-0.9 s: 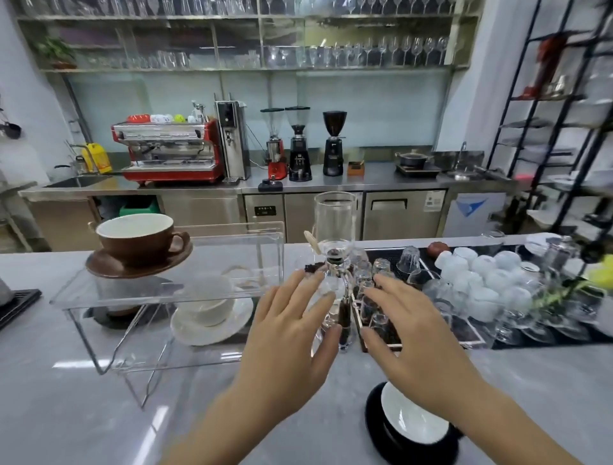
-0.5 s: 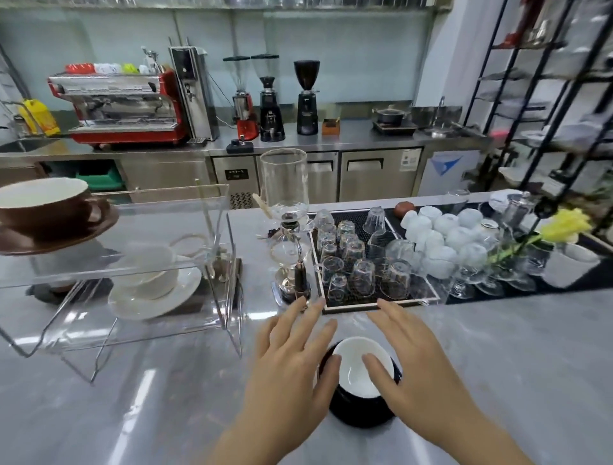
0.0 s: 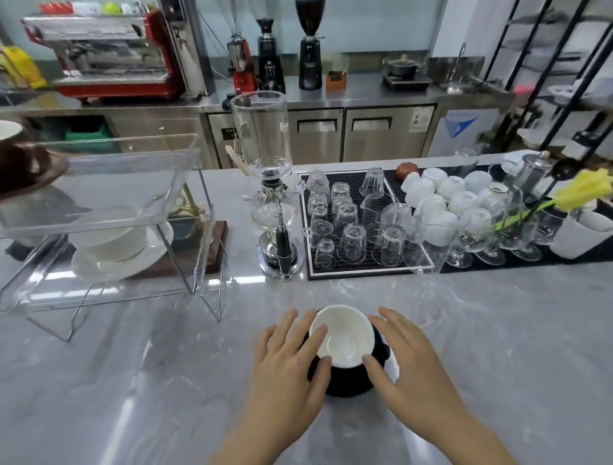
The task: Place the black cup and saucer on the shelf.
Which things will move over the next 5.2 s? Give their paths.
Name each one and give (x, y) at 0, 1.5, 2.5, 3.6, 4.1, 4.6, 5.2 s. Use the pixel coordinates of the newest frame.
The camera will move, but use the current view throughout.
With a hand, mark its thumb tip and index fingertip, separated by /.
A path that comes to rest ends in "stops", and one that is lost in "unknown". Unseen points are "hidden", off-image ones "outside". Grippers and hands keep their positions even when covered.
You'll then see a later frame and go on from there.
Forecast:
black cup and saucer: (344, 349) (341, 349) (339, 351) (281, 350) (247, 312) (126, 192) (64, 126)
left hand: (325, 361)/(325, 332) (319, 332)/(294, 314) (317, 338)/(294, 356) (245, 355)/(226, 368) (196, 320)/(178, 334) (57, 217)/(62, 225) (10, 122)/outside
right hand: (367, 357)/(364, 314) (365, 341)/(378, 324) (360, 340)/(368, 343) (306, 337)/(321, 332) (285, 306)/(297, 285) (187, 197)/(210, 168) (111, 102)/(143, 105)

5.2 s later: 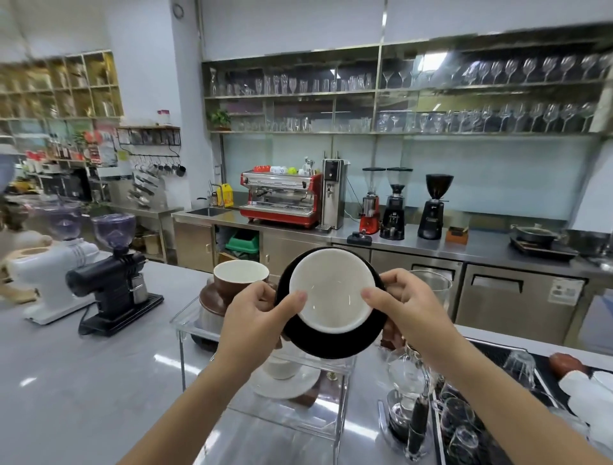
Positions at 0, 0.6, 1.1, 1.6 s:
right hand: (360, 291)/(369, 289) (340, 273)/(349, 289) (339, 283)/(356, 293) (338, 285)/(356, 298)

